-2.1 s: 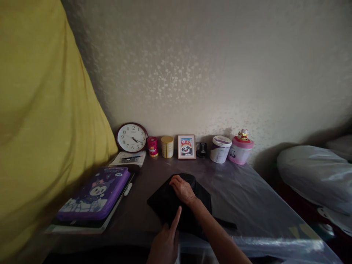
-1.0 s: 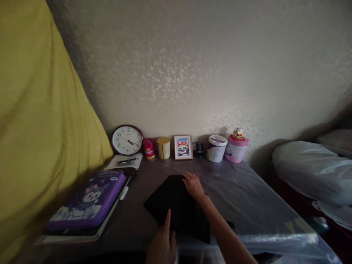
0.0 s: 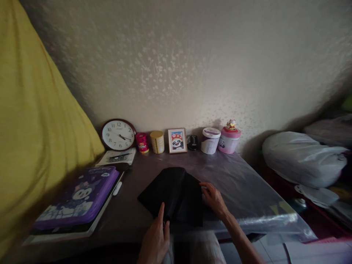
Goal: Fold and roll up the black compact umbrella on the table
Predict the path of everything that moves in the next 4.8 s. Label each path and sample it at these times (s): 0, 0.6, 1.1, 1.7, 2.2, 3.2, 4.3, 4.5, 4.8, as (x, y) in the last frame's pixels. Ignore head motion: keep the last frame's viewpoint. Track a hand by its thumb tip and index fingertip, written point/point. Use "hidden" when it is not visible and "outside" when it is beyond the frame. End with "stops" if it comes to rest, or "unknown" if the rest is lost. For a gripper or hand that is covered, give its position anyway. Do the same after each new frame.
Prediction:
right hand: (204, 189)/(199, 185) (201, 196)/(193, 194) (203, 200)/(192, 195) (196, 190)/(190, 190) (181, 175)/(176, 176) (164, 177)/(160, 178) (169, 181)/(166, 179) (181, 170)/(178, 167) (196, 173)/(192, 173)

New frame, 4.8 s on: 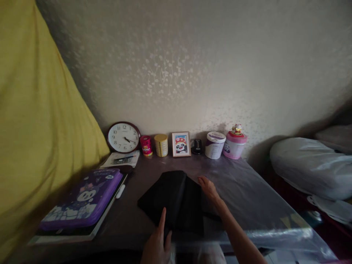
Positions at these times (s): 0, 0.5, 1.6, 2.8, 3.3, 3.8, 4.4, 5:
left hand: (167, 230)/(164, 209) (166, 228)/(162, 209) (166, 221)/(160, 206) (169, 234)/(164, 212) (169, 238)/(160, 213) (168, 241)/(171, 214) (170, 239)/(169, 215) (168, 238)/(166, 215)
right hand: (200, 179)/(196, 179) (200, 184)/(197, 183) (202, 200)/(193, 198) (179, 185)/(175, 185) (171, 188)/(167, 189) (168, 190)/(166, 191) (173, 204)/(169, 202) (180, 185)/(176, 182)

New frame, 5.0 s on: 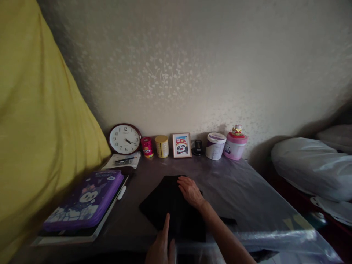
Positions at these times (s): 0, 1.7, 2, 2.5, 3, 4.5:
left hand: (169, 239)/(167, 216) (168, 222)/(159, 210) (168, 220)/(159, 209) (169, 220)/(160, 209) (168, 221)/(160, 210) (173, 245)/(172, 219)
right hand: (181, 186)/(177, 183) (203, 204)/(195, 200) (202, 204)/(192, 199) (205, 205)/(195, 196) (196, 192)/(191, 191) (172, 192)/(168, 193)

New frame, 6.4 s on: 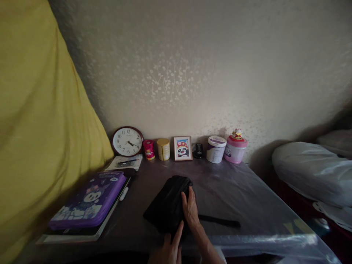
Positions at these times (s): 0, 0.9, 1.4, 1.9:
right hand: (183, 193)/(188, 187) (179, 195)/(187, 187) (176, 190)/(184, 181) (182, 190)/(190, 184)

